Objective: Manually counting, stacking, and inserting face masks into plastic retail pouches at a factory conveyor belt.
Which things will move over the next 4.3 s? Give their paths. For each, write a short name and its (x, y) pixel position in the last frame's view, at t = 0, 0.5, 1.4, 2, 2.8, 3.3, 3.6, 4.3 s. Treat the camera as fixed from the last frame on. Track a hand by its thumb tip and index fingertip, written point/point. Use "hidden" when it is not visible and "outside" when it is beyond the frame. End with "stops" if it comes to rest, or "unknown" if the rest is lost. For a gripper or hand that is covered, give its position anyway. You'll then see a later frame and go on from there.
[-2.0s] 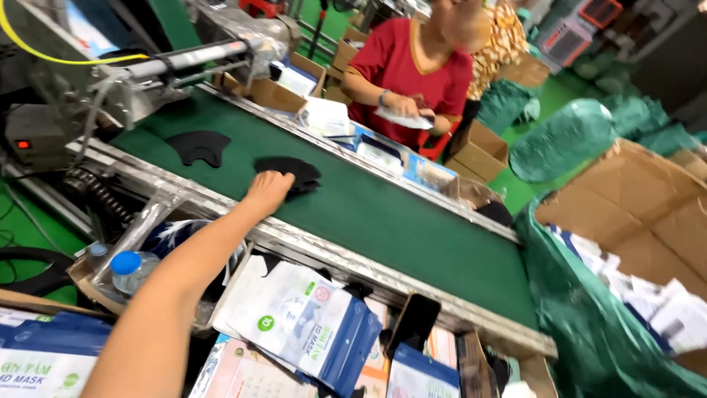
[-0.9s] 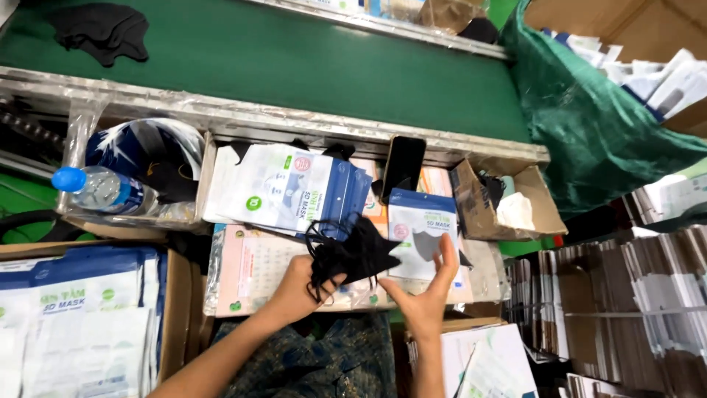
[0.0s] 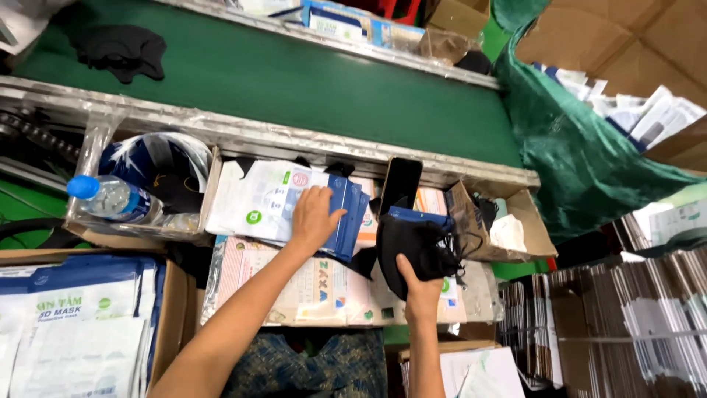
stack of black face masks: (415, 250) (379, 227) hidden hidden hidden hidden hidden hidden
stack of black face masks: (119, 51) (119, 51) (119, 51) (119, 51) (182, 55) (345, 141) (365, 227) (397, 260)
white and blue mask pouch: (293, 205) (286, 203) (359, 267) (391, 265) (417, 236) (424, 236) stops
left hand: (342, 210)/(331, 197) (321, 202)/(318, 203) (388, 272)/(399, 224) (416, 248)/(415, 236) (222, 96)/(206, 43) (319, 146)/(328, 131) (351, 230)/(352, 212) (360, 280)/(357, 240)
right hand: (399, 259)/(415, 243) (364, 239)/(374, 223) (401, 271)/(397, 261) (424, 253)/(428, 251) (423, 241)/(425, 232) (404, 206)/(434, 166) (393, 226)/(399, 198) (419, 266)/(423, 248)

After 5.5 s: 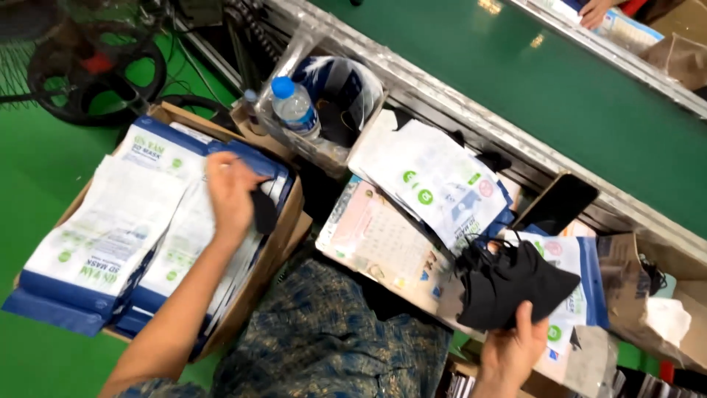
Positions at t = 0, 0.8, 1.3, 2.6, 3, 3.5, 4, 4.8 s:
stack of black face masks: (510, 284) (611, 328) (525, 262) (540, 289) (499, 291) (494, 308) (554, 316) (545, 328)
white and blue mask pouch: (447, 188) (447, 188) (447, 188) (447, 188) (447, 188) (447, 188) (447, 188) (443, 219)
single black face mask: (263, 210) (345, 110) (331, 124) stops
left hand: (240, 165)/(236, 159) (390, 130)/(382, 96) (471, 252)/(470, 251) (459, 314)/(470, 276) (450, 312)/(461, 253) (446, 299)/(469, 239) (527, 266)/(528, 252) (461, 269)/(461, 265)
right hand: (527, 304)/(540, 286) (555, 338)/(580, 328) (603, 262)/(672, 266) (514, 301)/(537, 293) (453, 305)/(480, 285) (451, 297)/(476, 278) (493, 303)/(503, 302) (487, 321)/(500, 310)

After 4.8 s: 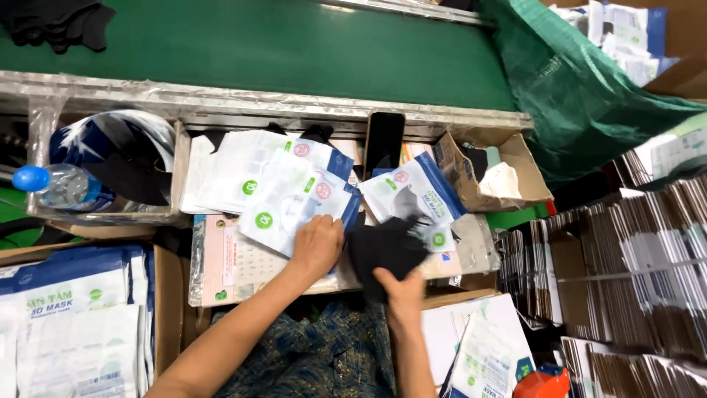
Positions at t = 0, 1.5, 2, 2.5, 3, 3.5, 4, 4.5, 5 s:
stack of black face masks: (61, 24) (61, 24) (61, 24) (61, 24) (150, 20) (350, 185) (488, 262) (386, 241) (347, 254)
white and blue mask pouch: (298, 205) (375, 260) (379, 237) (411, 175) (408, 191) (403, 182) stops
white and blue mask pouch: hidden (292, 205) (292, 205) (292, 205) (292, 205) (292, 205) (302, 206) (287, 180) (287, 180)
left hand: (338, 237)/(337, 233) (399, 248)/(398, 238) (398, 219)/(393, 215) (342, 111)/(324, 60) (190, 47)/(165, 18) (342, 179)/(341, 153) (342, 248)/(336, 222) (313, 220)/(344, 229) (330, 270)/(331, 246)
right hand: (377, 267)/(385, 251) (407, 253)/(413, 253) (414, 230)/(419, 229) (412, 202)/(470, 174) (427, 200)/(443, 185) (389, 183)/(397, 147) (503, 255)/(527, 244) (409, 236)/(422, 221) (362, 270)/(396, 224)

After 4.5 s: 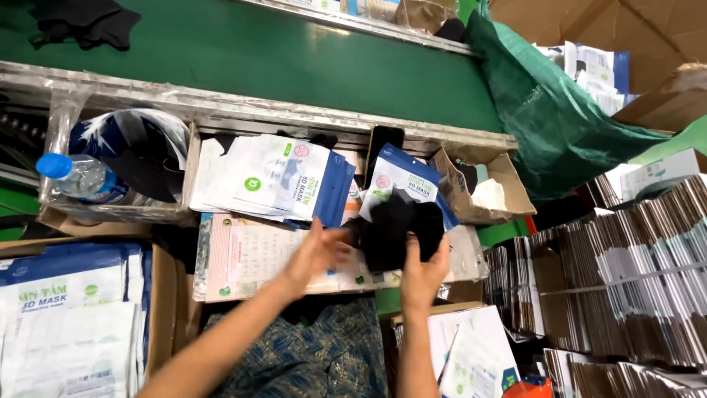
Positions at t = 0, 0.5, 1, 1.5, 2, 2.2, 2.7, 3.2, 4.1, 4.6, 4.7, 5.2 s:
stack of black face masks: (398, 232) (354, 249) (359, 276) (402, 228) (392, 218) (396, 219) hidden hidden hidden hidden hidden hidden
white and blue mask pouch: (296, 180) (296, 180) (296, 180) (296, 181) (304, 188) (326, 200) (366, 279) (346, 297) (367, 223) (417, 194) (416, 199) (486, 229)
left hand: (319, 221)/(347, 231) (333, 269)/(335, 246) (351, 282)/(361, 259) (341, 184)/(331, 175) (339, 186)/(337, 187) (347, 186)/(348, 180) (394, 273)/(387, 235) (368, 281)/(364, 264) (356, 169)/(363, 182) (397, 208)/(378, 173) (392, 212)/(376, 177) (336, 238)/(341, 211)
right hand: (411, 236)/(423, 223) (363, 271)/(397, 228) (348, 268)/(355, 237) (393, 233)/(406, 218) (375, 225)/(383, 208) (377, 216)/(390, 203) (399, 275)/(405, 269) (380, 293)/(375, 282) (379, 245)/(394, 220) (418, 222)/(450, 237) (416, 225)/(448, 234) (480, 268)/(505, 258)

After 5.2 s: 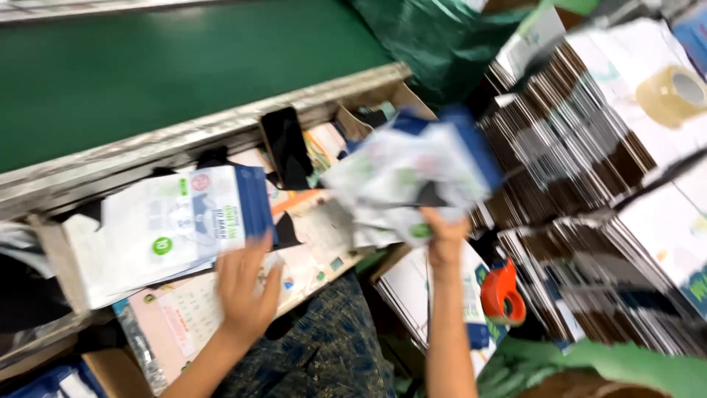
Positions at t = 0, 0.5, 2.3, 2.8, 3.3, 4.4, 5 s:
stack of black face masks: hidden hidden outside outside outside (307, 234) (335, 268)
white and blue mask pouch: (414, 177) outside hidden hidden hidden hidden hidden
left hand: (277, 263)/(267, 237) outside (222, 189)/(216, 176) (57, 138)/(3, 90) (20, 115)/(8, 105) (317, 250)/(305, 230) (333, 270)/(318, 230)
right hand: (424, 212)/(441, 192) outside unknown

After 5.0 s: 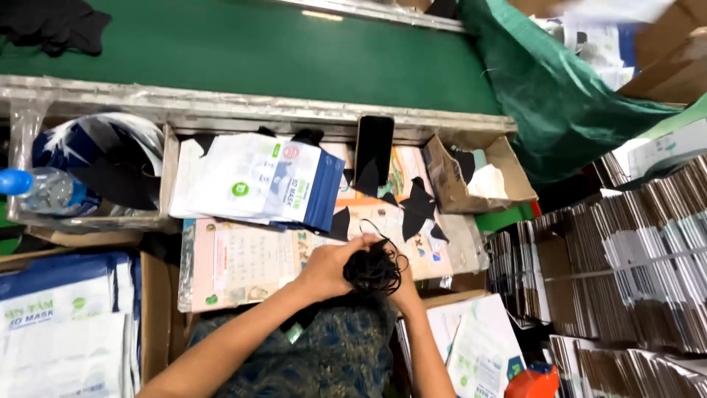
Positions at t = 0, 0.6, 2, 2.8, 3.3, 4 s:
stack of black face masks: (372, 269) (397, 228) (350, 207) hidden hidden hidden
white and blue mask pouch: (276, 180) (274, 182) (308, 180) (360, 248) (296, 254) (296, 242)
left hand: (366, 278)/(368, 235) (344, 190)/(333, 175) (342, 208)/(349, 165) (371, 249)/(375, 230) (278, 226)/(287, 236) (241, 188)/(267, 201)
right hand: (375, 262)/(375, 239) (373, 243)/(382, 231) (363, 217)/(366, 199) (382, 259)/(382, 239) (411, 229)/(425, 203) (333, 227)/(345, 193)

